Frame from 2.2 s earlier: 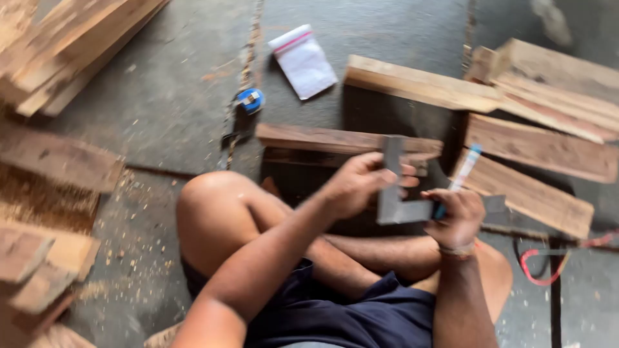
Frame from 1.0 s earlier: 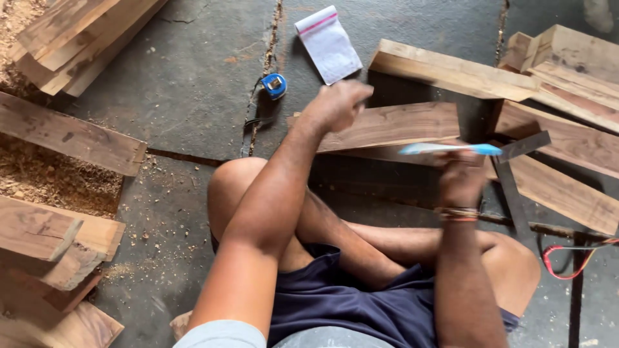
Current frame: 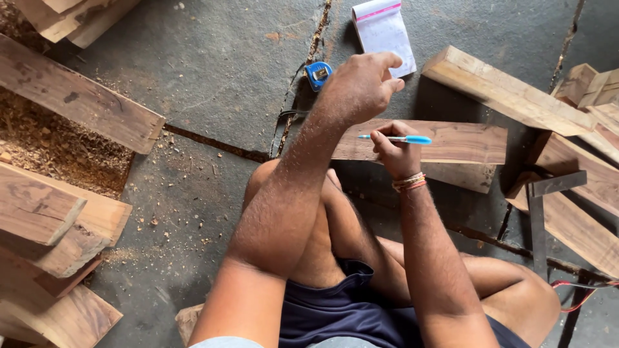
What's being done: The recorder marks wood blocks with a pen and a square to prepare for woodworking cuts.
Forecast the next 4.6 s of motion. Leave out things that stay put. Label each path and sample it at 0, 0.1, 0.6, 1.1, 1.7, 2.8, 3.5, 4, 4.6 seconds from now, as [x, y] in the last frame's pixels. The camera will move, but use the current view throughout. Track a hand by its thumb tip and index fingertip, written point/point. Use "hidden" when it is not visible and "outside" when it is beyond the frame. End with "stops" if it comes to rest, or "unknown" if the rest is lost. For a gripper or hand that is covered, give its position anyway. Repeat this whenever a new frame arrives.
blue and white pen: [397, 138] [390, 142] [394, 149] [511, 215] [595, 218] [534, 241] [559, 238] [526, 240] [515, 227]
metal try square: [537, 215] [537, 215] [537, 215] [537, 215] [538, 194] [491, 217] [500, 228] [494, 229] [498, 244]
reddish-brown wood block: [421, 143] [421, 143] [421, 143] [415, 131] [442, 131] [531, 176] [408, 134] [434, 123] [367, 120]
left hand: [401, 83]/[395, 63] [401, 85]/[397, 65] [402, 92]/[395, 75] [397, 173]/[431, 105] [429, 167]/[457, 119] [561, 193]/[531, 197] [404, 146]/[410, 132] [444, 139]/[442, 125] [377, 127]/[367, 125]
right hand: [372, 131]/[374, 136] [371, 133]/[372, 137] [370, 149]/[374, 153] [497, 198]/[494, 193] [575, 201]/[595, 202] [516, 242]/[533, 236] [537, 224]/[564, 231] [509, 227]/[535, 233] [496, 228]/[514, 222]

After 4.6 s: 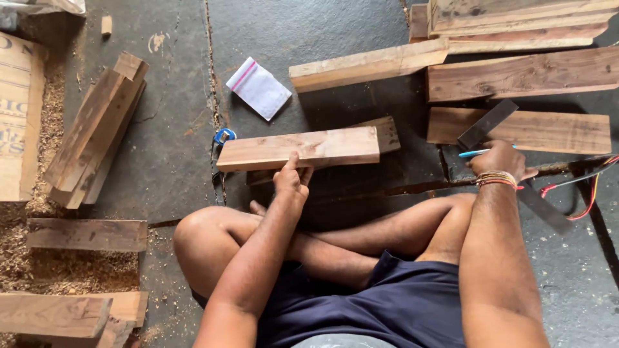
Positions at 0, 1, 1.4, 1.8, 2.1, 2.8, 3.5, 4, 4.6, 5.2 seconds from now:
blue and white pen: [484, 152] [359, 141] [376, 133] [355, 133] [350, 131] [351, 129] [348, 125] [347, 125] [372, 128] [338, 127]
metal try square: [503, 174] [311, 134] [323, 134] [323, 131] [321, 121] [323, 118] [330, 114] [335, 114] [319, 123] [303, 138]
reddish-brown wood block: [298, 149] [288, 150] [302, 146] [306, 149] [305, 146] [306, 140] stops
left hand: [294, 152]/[293, 154] [279, 169]/[282, 163] [300, 180]/[303, 155] [308, 176]/[328, 149] [308, 163]/[326, 139] [301, 165]/[326, 137] [312, 163]/[328, 136] [316, 162]/[331, 135] [290, 167]/[301, 147] [310, 159]/[320, 160]
right hand: [464, 164]/[482, 147] [344, 167]/[351, 127] [370, 149]/[370, 123] [341, 166]/[349, 119] [336, 166]/[344, 119] [336, 172]/[343, 117] [335, 119]/[339, 110] [336, 121]/[333, 121] [357, 122]/[359, 114] [321, 157]/[328, 116]

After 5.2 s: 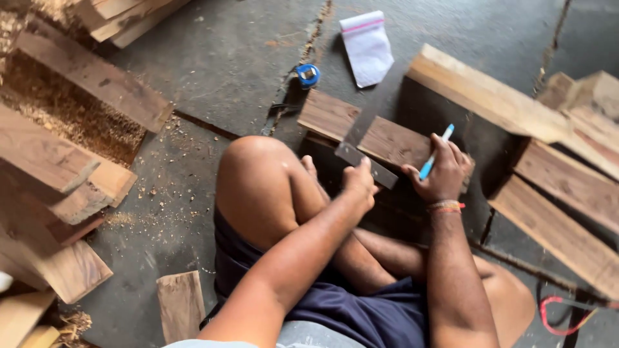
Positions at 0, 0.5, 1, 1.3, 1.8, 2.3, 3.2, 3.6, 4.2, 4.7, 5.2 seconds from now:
blue and white pen: [436, 153] [412, 174] [414, 164] [418, 162] [422, 161] [424, 161] [367, 90] [349, 97] [430, 136] [479, 208] [466, 233]
metal try square: [360, 129] [365, 112] [361, 106] [361, 103] [363, 102] [359, 103] [357, 116] [355, 117] [386, 115] [456, 201] [474, 233]
reddish-brown wood block: [382, 137] [387, 140] [381, 133] [381, 133] [381, 133] [381, 133] [381, 133] [381, 133] [381, 133] [381, 133] [388, 155]
left hand: [366, 155]/[372, 161] [375, 150]/[383, 166] [380, 147]/[373, 155] [377, 146]/[374, 154] [379, 145]/[376, 154] [379, 145]/[377, 154] [380, 147]/[376, 155] [380, 149]/[376, 157] [398, 158]/[392, 162] [423, 202]/[423, 193] [371, 163]/[404, 134]
right hand: [398, 166]/[433, 136] [388, 185]/[401, 162] [393, 173]/[404, 157] [395, 171]/[409, 156] [400, 169]/[413, 155] [401, 169]/[418, 157] [356, 102]/[360, 110] [339, 101]/[348, 110] [418, 129]/[416, 118] [465, 216]/[472, 199] [465, 240]/[470, 226]

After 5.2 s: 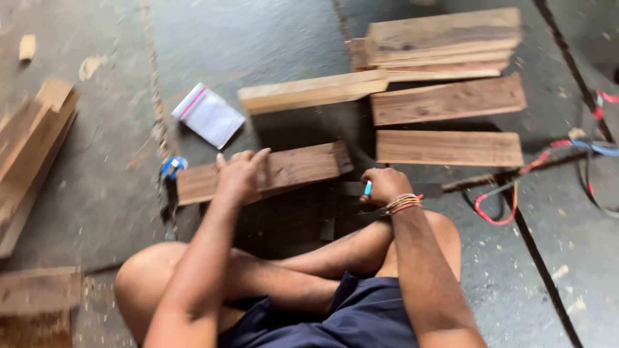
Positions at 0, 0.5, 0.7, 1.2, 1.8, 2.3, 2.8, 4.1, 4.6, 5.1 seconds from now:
blue and white pen: [368, 189] [440, 153] [454, 159] [384, 161] [356, 183] [353, 185] [341, 162] [318, 158] [317, 166] [314, 163]
metal try square: [363, 189] [371, 201] [375, 207] [375, 207] [338, 199] [338, 202] [325, 179] [234, 146] [280, 157] [281, 149]
reddish-brown wood block: [261, 174] [381, 129] [435, 117] [430, 106] stops
dark weathered wood block: [290, 184] [290, 184] [290, 184] [290, 184] [266, 176] [259, 173] [241, 170] stops
left hand: [257, 188]/[265, 148] [369, 156]/[368, 110] [424, 132]/[439, 94] [260, 173]/[264, 148] [250, 197]/[262, 159] [250, 193]/[250, 155] [266, 172]/[258, 141] [215, 169]/[199, 167] [263, 206]/[276, 178] [264, 200]/[277, 166]
right hand: [370, 196]/[367, 182] [425, 146]/[436, 139] [439, 149]/[448, 143] [375, 156]/[379, 150] [358, 191]/[351, 181] [356, 198]/[349, 186] [327, 179]/[333, 169] [307, 164]/[316, 147] [307, 172]/[311, 162] [299, 187]/[307, 155]

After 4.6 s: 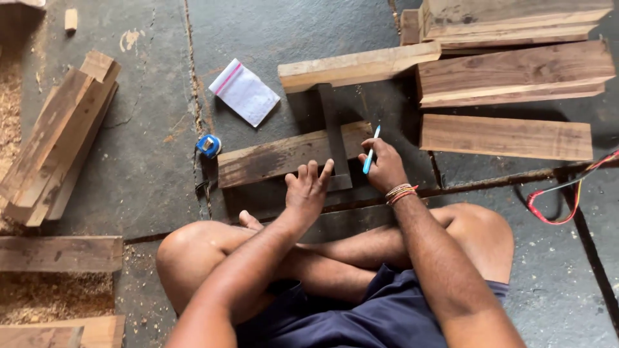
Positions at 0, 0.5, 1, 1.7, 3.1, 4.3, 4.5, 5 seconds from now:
blue and white pen: [371, 149] [369, 145] [369, 143] [372, 139] [373, 154] [387, 136] [356, 159] [365, 151]
metal try square: [335, 140] [335, 131] [336, 127] [335, 122] [332, 125] [330, 143] [293, 169] [298, 163]
dark weathered wood block: [295, 155] [295, 155] [295, 155] [295, 155] [295, 155] [295, 155] [295, 155] [302, 168]
left hand: [317, 188]/[329, 161] [317, 182]/[329, 148] [326, 172]/[340, 146] [320, 178]/[338, 146] [322, 172]/[336, 146] [333, 177]/[336, 159] [303, 192]/[297, 172] [317, 181]/[318, 186]
right hand: [361, 154]/[365, 144] [353, 169]/[361, 137] [352, 183]/[359, 135] [349, 179]/[363, 134] [361, 153]/[358, 154] [375, 146]/[376, 127] [338, 191]/[343, 150] [362, 178]/[350, 147]

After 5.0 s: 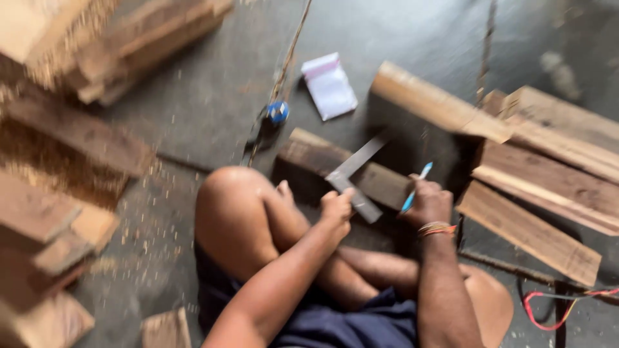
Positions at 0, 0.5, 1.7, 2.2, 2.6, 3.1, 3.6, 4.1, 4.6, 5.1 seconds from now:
blue and white pen: [417, 188] [388, 192] [386, 183] [412, 191] [410, 189] [414, 188] [414, 186] stops
metal try square: [354, 164] [353, 147] [349, 140] [382, 145] [374, 145] stops
dark weathered wood block: [353, 171] [360, 172] [368, 169] [369, 163] stops
left hand: [352, 189]/[350, 194] [356, 182]/[353, 187] [351, 169]/[346, 180] [388, 184]/[382, 192] [373, 177]/[372, 188] stops
right hand: [399, 207]/[406, 177] [370, 212]/[378, 187] [368, 196]/[376, 181] [399, 205]/[401, 190] [396, 205]/[400, 187] [396, 207]/[404, 188] [394, 205]/[403, 188] [395, 205]/[404, 187] [393, 205]/[401, 186] [393, 192]/[398, 177]

